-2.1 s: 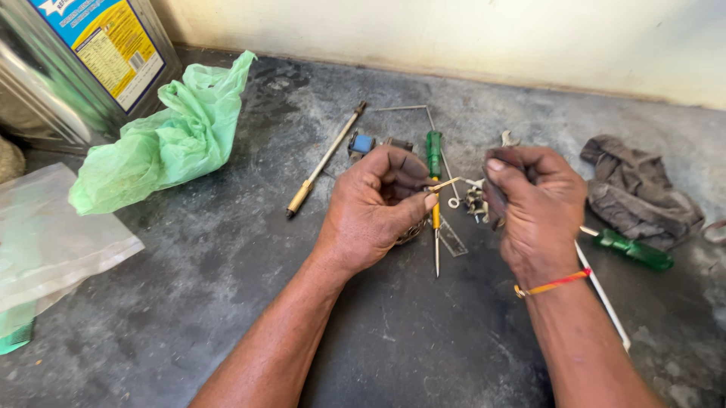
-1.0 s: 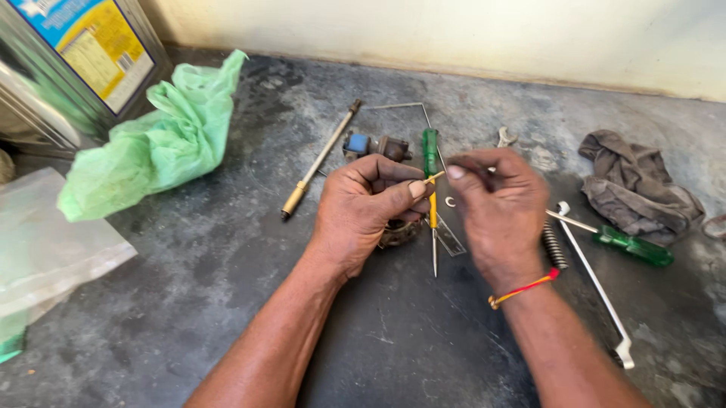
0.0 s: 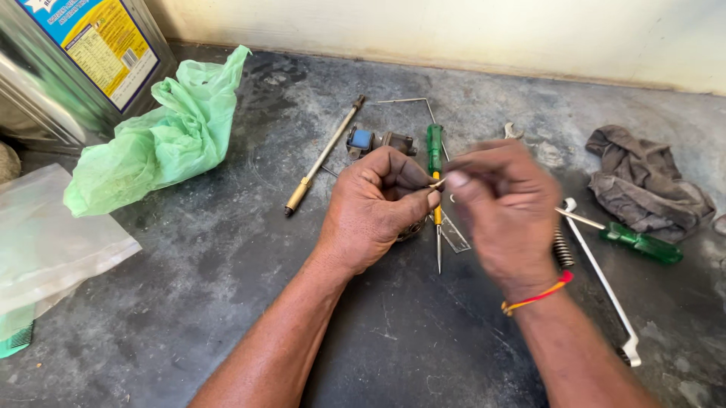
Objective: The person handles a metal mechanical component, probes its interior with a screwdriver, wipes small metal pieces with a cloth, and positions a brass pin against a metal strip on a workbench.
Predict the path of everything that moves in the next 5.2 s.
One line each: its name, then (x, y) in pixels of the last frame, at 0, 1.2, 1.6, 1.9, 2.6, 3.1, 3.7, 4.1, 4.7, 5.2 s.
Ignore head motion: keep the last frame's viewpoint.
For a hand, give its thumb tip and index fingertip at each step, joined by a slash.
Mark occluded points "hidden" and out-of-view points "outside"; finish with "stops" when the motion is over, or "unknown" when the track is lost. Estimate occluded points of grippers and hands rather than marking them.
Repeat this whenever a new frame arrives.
thin brass pin: (437, 184) (443, 175) hidden hidden hidden hidden hidden hidden hidden (358, 129)
folded reddish sandpaper: (467, 189) (486, 177) (414, 230) (363, 268) (385, 301) stops
long green-handled screwdriver: (613, 231) (613, 231) (613, 231) (613, 231) (613, 231) (613, 241) hidden hidden hidden (586, 237)
cream cylindrical valve fitting: (483, 200) (483, 200) (483, 200) (483, 200) (485, 197) (582, 161) (560, 174) (558, 174) (555, 173) (550, 173)
bent metal wire rod: (427, 100) (427, 100) (427, 100) (427, 100) (427, 100) (461, 101) hidden hidden hidden (462, 85)
left hand: (434, 197)/(420, 185) (423, 174)/(440, 170) (348, 134)/(354, 112) (338, 136)/(341, 133) (294, 126)/(300, 130) (306, 127)/(309, 131) (314, 125)/(318, 127) (322, 124)/(325, 133) (320, 121)/(326, 132) (355, 140)/(366, 128)
right hand: (454, 182)/(461, 173) (480, 155)/(488, 150) (451, 189)/(448, 181) (371, 279)/(366, 266) (489, 214)/(511, 191) (580, 169)/(597, 150) (569, 173)/(582, 158) (486, 88)/(497, 86) (416, 67)/(424, 65) (459, 137)/(453, 128)

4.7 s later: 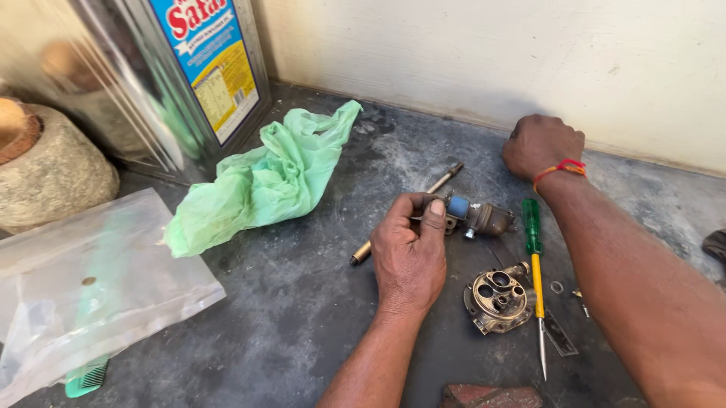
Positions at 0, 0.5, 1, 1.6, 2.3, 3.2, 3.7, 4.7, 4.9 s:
thin brass pin: hidden (477, 214) (528, 264) (539, 271) (541, 274) (540, 272) (535, 266) (542, 277) (544, 276)
left hand: (440, 200)/(438, 208) (475, 226)/(483, 212) (517, 268)/(517, 233) (531, 278)/(530, 240) (530, 275)/(529, 243) (521, 264)/(524, 246) (517, 252)/(516, 245) (529, 263)/(524, 259) (529, 263)/(523, 257)
right hand: (515, 141)/(522, 139) (597, 246)/(588, 234) (571, 279)/(586, 262) (560, 286)/(596, 255) (551, 288)/(582, 256) (553, 289)/(585, 254) (557, 294)/(592, 255) (537, 288)/(549, 265) (543, 287)/(554, 265)

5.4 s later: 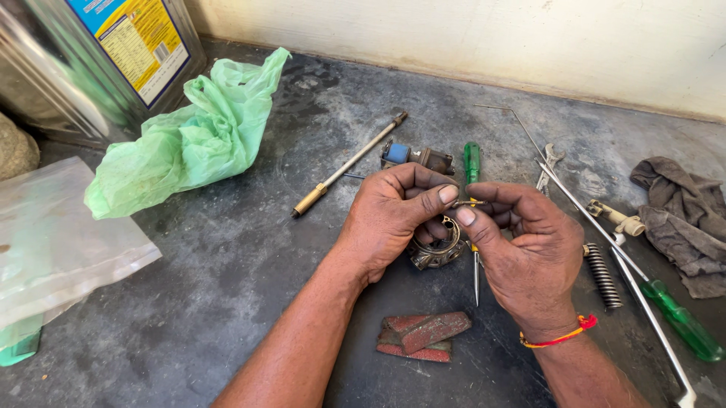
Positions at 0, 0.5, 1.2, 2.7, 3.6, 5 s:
round metal carburetor body: (436, 240) (436, 240) (431, 233) (449, 237) (457, 241) (465, 240)
left hand: (455, 190)/(454, 188) (433, 175)/(444, 171) (429, 272)/(441, 182) (462, 281)/(447, 157) (451, 219)/(456, 187) (462, 227)/(462, 211)
right hand: (463, 212)/(474, 191) (472, 203)/(472, 194) (463, 206)/(466, 198) (457, 221)/(463, 212) (501, 190)/(498, 180) (488, 192)/(486, 184)

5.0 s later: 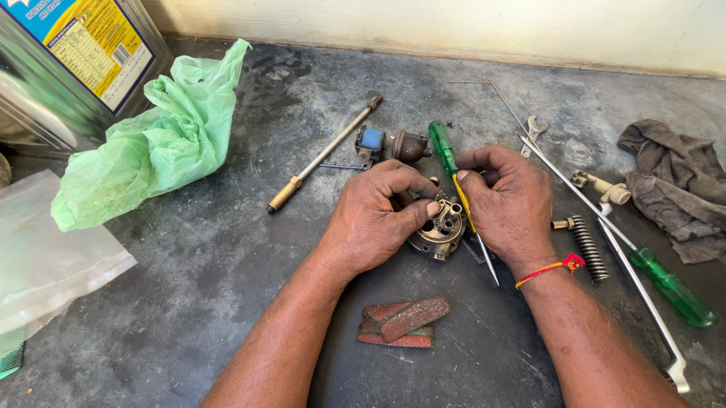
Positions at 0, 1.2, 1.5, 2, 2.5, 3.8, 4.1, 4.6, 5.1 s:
round metal carburetor body: (438, 226) (434, 225) (433, 225) (431, 227) (430, 226) (432, 221) (430, 217) stops
fine cleaning wire: hidden (422, 198) (422, 198) (421, 198) (415, 197) (377, 188) (372, 181) (409, 183) hidden
left hand: (435, 212)/(434, 196) (431, 213)/(428, 194) (428, 218)/(433, 187) (429, 207)/(435, 189) (426, 210)/(431, 184) (383, 201)/(406, 173) (380, 194)/(400, 169) (380, 190)/(400, 160) (379, 195)/(404, 164)
right hand: (463, 174)/(462, 165) (461, 174)/(461, 166) (461, 175)/(460, 167) (461, 176)/(460, 166) (461, 177)/(461, 168) (452, 218)/(445, 199) (453, 211)/(447, 194) (454, 213)/(441, 194) (452, 206)/(445, 192)

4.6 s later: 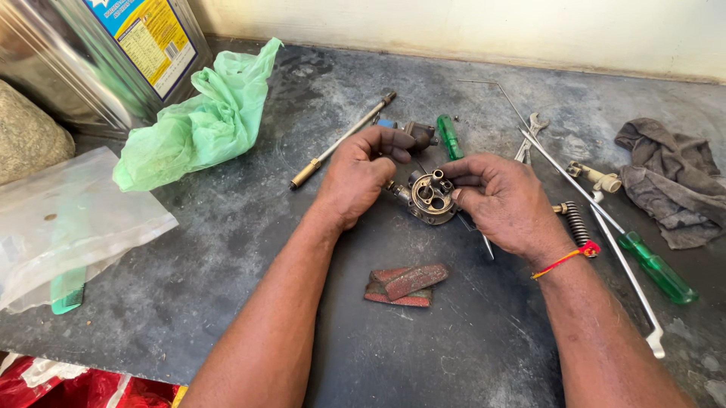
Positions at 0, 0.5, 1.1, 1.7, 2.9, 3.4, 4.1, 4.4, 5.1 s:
gray cloth rag: (670, 181) (670, 181) (670, 181) (670, 181) (681, 101) (632, 126) (574, 141) (626, 124) (660, 132)
round metal carburetor body: (432, 197) (432, 195) (431, 193) (431, 191) hidden (454, 183) stops
left hand: (391, 170)/(410, 144) (390, 174)/(414, 149) (396, 172)/(419, 144) (397, 171)/(420, 142) (506, 145)/(487, 96) (459, 159)/(594, 174) (350, 125)/(532, 119) (450, 138)/(591, 159) (596, 272)/(623, 201)
right hand: (456, 192)/(445, 175) (455, 186)/(449, 174) (454, 185)/(448, 171) (453, 181)/(447, 167) outside/(712, 78) outside/(715, 60) (657, 155)/(622, 134) (651, 106)/(641, 89) (690, 133)/(620, 130)

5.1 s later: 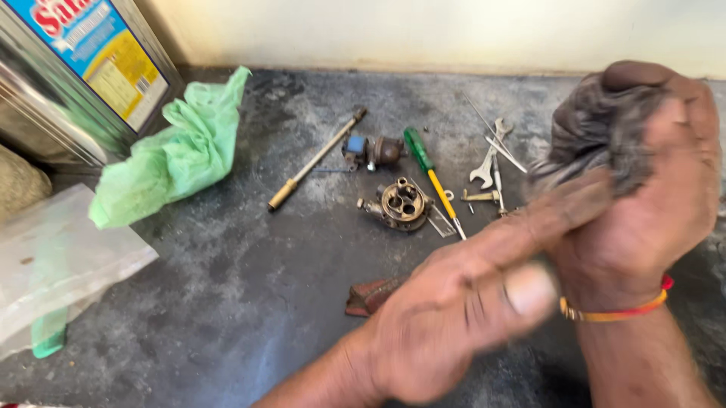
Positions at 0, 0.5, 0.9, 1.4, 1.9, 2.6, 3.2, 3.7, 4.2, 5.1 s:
gray cloth rag: (601, 134) (370, 172) (641, 115) (640, 182) (640, 182) (640, 182) (640, 182) (640, 182) (638, 161) (461, 242)
small brass lever arm: (481, 197) (481, 197) (481, 197) (481, 197) (480, 158) (468, 214) (456, 225) (468, 227) (455, 221) hidden
left hand: (532, 277)/(568, 203) (531, 355)/(533, 177) (392, 178)/(362, 82) (378, 158)/(370, 131) (408, 196)/(411, 180) (453, 228)/(453, 207) (464, 233)/(451, 227) (468, 241)/(464, 218) (456, 233)/(456, 213) (453, 257)/(454, 254)
right hand: (627, 134)/(566, 134) (519, 174)/(503, 168) (681, 63)/(676, 63) (500, 190)/(503, 177) (484, 173)/(489, 163) (477, 232)/(457, 179) (475, 222)/(469, 194) (493, 194)/(501, 180) (635, 151)/(648, 131) (463, 226)/(469, 211)

